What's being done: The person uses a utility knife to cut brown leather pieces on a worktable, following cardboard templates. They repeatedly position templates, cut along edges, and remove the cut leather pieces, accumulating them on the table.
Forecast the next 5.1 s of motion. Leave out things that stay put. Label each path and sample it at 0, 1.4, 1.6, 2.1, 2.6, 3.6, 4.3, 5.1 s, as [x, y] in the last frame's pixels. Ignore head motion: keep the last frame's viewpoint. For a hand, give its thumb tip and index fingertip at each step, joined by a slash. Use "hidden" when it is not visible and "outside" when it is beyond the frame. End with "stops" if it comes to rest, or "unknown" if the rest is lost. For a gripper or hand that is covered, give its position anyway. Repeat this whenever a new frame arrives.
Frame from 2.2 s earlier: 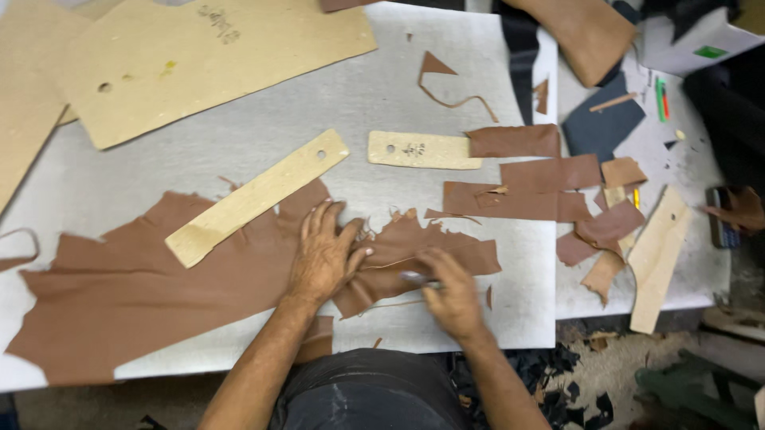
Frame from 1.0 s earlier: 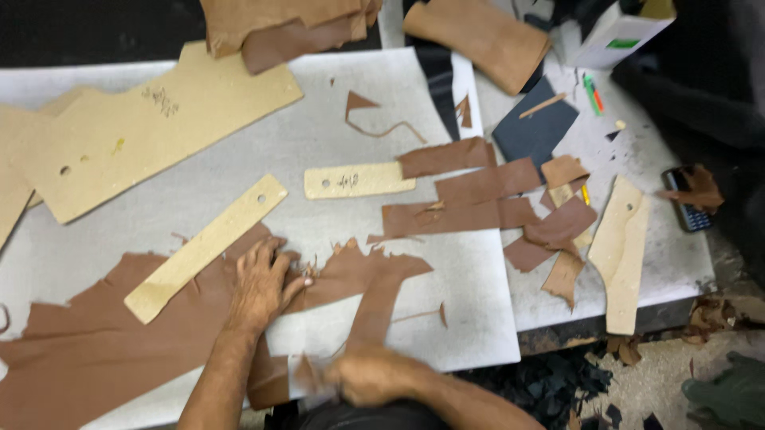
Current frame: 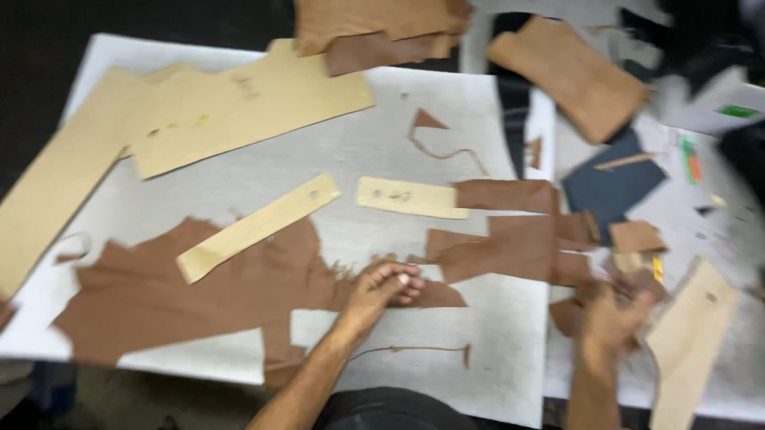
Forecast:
metal utility knife: hidden [500, 316] [446, 275] [456, 282] [454, 268] [462, 272] [457, 272] [452, 272]
narrow cardboard strip template with hole: [258, 227] [328, 212] [325, 175] [300, 163] [300, 163] [300, 163] [300, 163] [292, 229]
large ragged brown leather hide: [209, 287] [319, 307] [322, 295] [317, 289] [313, 271] [300, 266] stops
long wide cardboard template: [60, 179] [60, 179] [60, 179] [60, 179] [60, 179] [60, 179] outside [2, 209]
curled brown leather scrap with pointed tail: hidden [18, 315] [18, 315] [18, 315] [18, 315] [18, 315] outside outside
left hand: [405, 277]/[416, 273] [325, 285]/[318, 244] [305, 221]/[310, 195] [282, 253]/[272, 250] [298, 269]/[297, 230] [295, 243]/[295, 212] [185, 169]/[172, 143] [223, 246]/[238, 241]
right hand: [605, 280]/[622, 273] [485, 319]/[504, 316] [429, 282]/[460, 271] [431, 275]/[454, 277] [442, 280]/[463, 273] [450, 267]/[463, 274] unknown

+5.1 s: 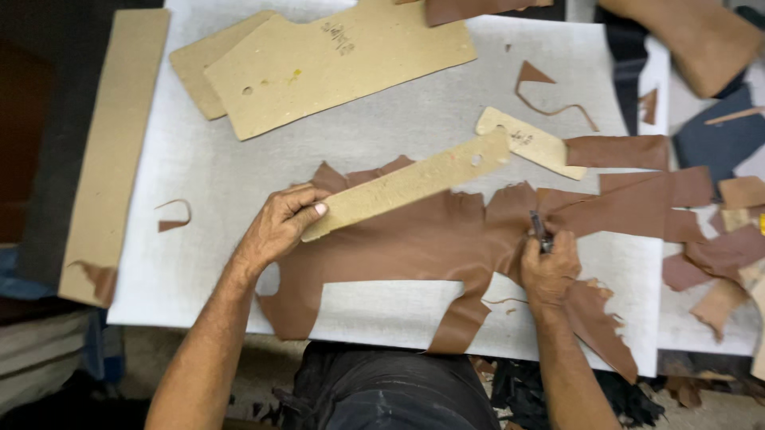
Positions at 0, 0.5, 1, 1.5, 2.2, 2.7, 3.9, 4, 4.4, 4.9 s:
metal utility knife: [540, 231] [567, 233] [459, 272] [469, 279] [478, 279] [474, 282] [463, 280] [461, 278] [462, 280] [460, 255]
narrow cardboard strip template with hole: [406, 185] [394, 266] [376, 260] [381, 262] [375, 265] [375, 266] stops
left hand: [326, 205]/[337, 200] [312, 250]/[313, 236] [297, 281]/[292, 263] [285, 279]/[292, 263] [294, 286]/[295, 270] [296, 286]/[295, 272] [290, 285]/[291, 271] [290, 285]/[290, 271] [292, 285]/[292, 271] [365, 326]/[357, 289]
right hand: [534, 232]/[545, 231] [545, 236]/[553, 236] [457, 278]/[458, 257] [465, 279]/[471, 263] [470, 278]/[479, 259] [467, 278]/[471, 267] [463, 281]/[465, 266] [461, 280]/[463, 266] [461, 281]/[463, 268] [465, 276]/[464, 244]

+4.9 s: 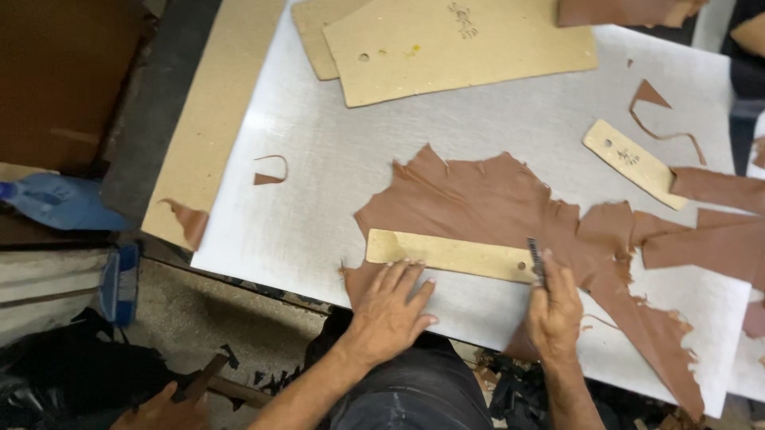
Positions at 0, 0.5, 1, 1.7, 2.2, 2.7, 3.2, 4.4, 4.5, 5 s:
metal utility knife: [537, 263] [393, 232] [553, 266] [539, 275] [550, 330] [393, 277] [383, 302] [524, 291] [523, 291] [529, 293]
left hand: [432, 315]/[427, 277] [446, 320]/[433, 275] [430, 309]/[431, 270] [503, 303]/[526, 268] [513, 294]/[530, 271] [450, 251]/[431, 238] [425, 238]/[447, 239] [368, 268]/[367, 247] [365, 268]/[365, 248] [359, 265]/[363, 253]
right hand: [539, 284]/[544, 252] [414, 250]/[396, 224] [568, 286]/[546, 256] [539, 295]/[545, 274] [551, 354]/[557, 330] [391, 292]/[396, 269] [384, 304]/[386, 278] [525, 296]/[533, 281] stops

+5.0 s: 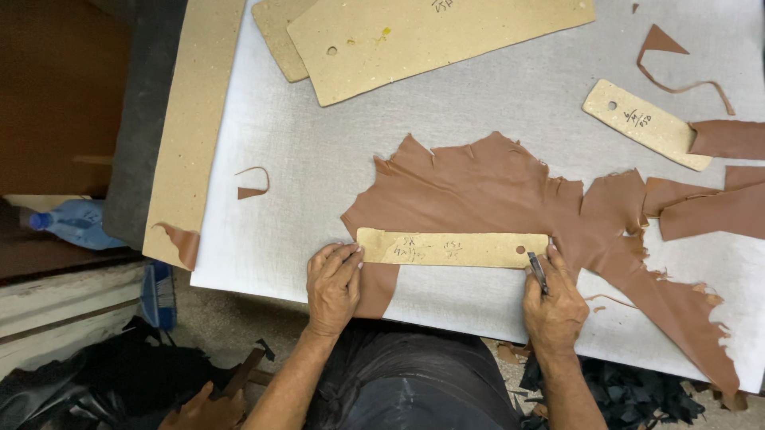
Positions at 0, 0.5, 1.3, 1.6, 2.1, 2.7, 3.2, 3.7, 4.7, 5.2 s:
metal utility knife: [538, 272] [547, 271] [389, 263] [409, 269] [446, 273] [559, 275] [536, 266] [585, 286] outside outside
narrow cardboard strip template with hole: [453, 248] [453, 246] [457, 249] [457, 249] [457, 249] [457, 249] [393, 187] [301, 154] stops
brown leather strip: hidden hidden hidden hidden hidden hidden [439, 240] [490, 256] [650, 267] [685, 220]
left hand: [357, 262]/[359, 249] [366, 261]/[368, 249] [416, 244]/[445, 241] [400, 248]/[451, 245] [373, 240]/[433, 251] [362, 240]/[423, 253] [306, 234]/[323, 218] [419, 250]/[426, 237] [581, 272]/[585, 257] [662, 246]/[660, 237]
right hand: [533, 270]/[543, 256] [540, 269]/[552, 254] [408, 285]/[391, 260] [431, 287]/[414, 264] [466, 291]/[453, 264] [589, 294]/[560, 267] [538, 277]/[552, 265] [567, 277]/[582, 282] [752, 262]/outside outside

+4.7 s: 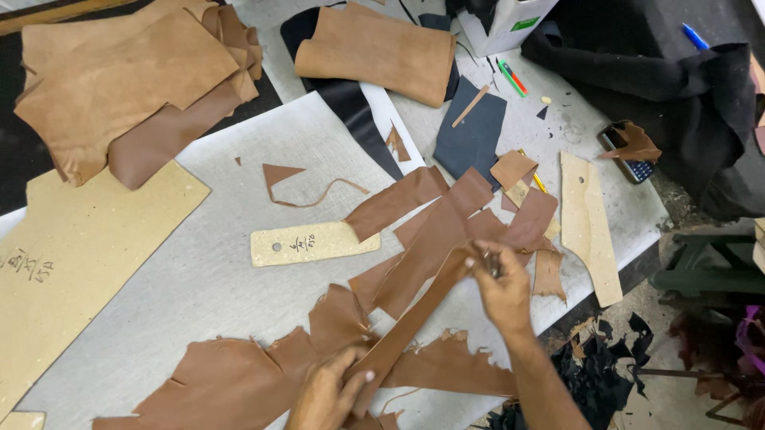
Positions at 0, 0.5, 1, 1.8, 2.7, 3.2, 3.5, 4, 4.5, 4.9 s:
metal utility knife: [491, 263] [494, 261] [420, 426] [501, 224] [414, 329] [411, 311] [402, 315] [401, 299] [405, 297] [410, 294]
large ragged brown leather hide: [263, 376] [263, 376] [263, 376] [263, 376] [245, 382] [250, 383] [227, 406] [251, 384] [196, 428] [196, 428]
brown leather strip: [412, 320] [397, 280] [378, 398] [422, 265] [400, 272] stops
large notched cardboard template: [66, 269] [66, 269] [66, 269] [66, 269] [66, 269] [66, 269] [66, 269] [66, 269] [66, 269] [21, 264]
left hand: [367, 370]/[366, 350] [400, 308]/[394, 303] [338, 410]/[335, 406] [357, 292]/[347, 279] outside outside outside outside/[157, 408] [72, 396]/[2, 398] outside
right hand: [468, 262]/[473, 243] [475, 264]/[480, 227] outside/[398, 379] [488, 233]/[506, 210] [413, 335]/[418, 312] [401, 322]/[420, 317] [387, 329]/[408, 315] [386, 289]/[407, 285] unknown

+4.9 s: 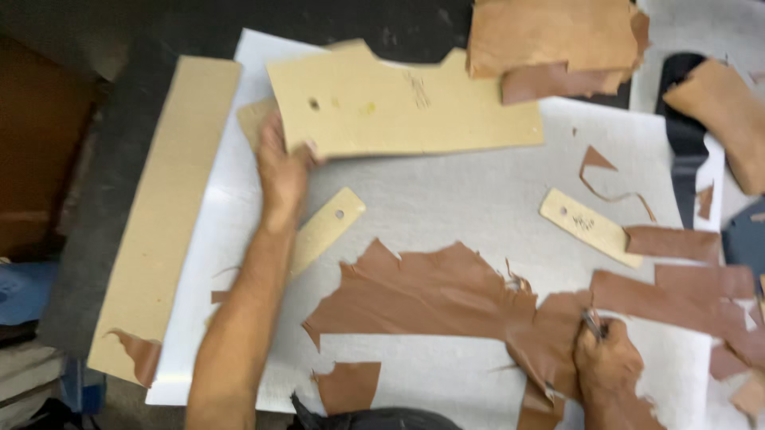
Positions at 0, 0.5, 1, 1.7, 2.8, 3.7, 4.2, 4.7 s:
metal utility knife: [594, 325] [594, 327] [593, 330] [516, 292] [485, 336] [491, 316] [358, 293] [523, 311]
narrow cardboard strip template with hole: [305, 245] [305, 245] [285, 262] [413, 315] [414, 314] [418, 320] stops
large notched cardboard template: [406, 107] [358, 8] [389, 96] stops
left hand: [305, 142]/[282, 106] outside [296, 279]/[284, 246] [469, 372]/[472, 325] [324, 327]/[325, 307] [382, 353]/[376, 325] [409, 372]/[402, 332] [400, 362]/[394, 322]
right hand: [588, 314]/[600, 330] [588, 315]/[600, 331] [589, 315]/[602, 333] [525, 303]/[532, 285] [490, 341]/[492, 311] [495, 332]/[494, 300] [383, 316]/[363, 286] [556, 341]/[536, 311]

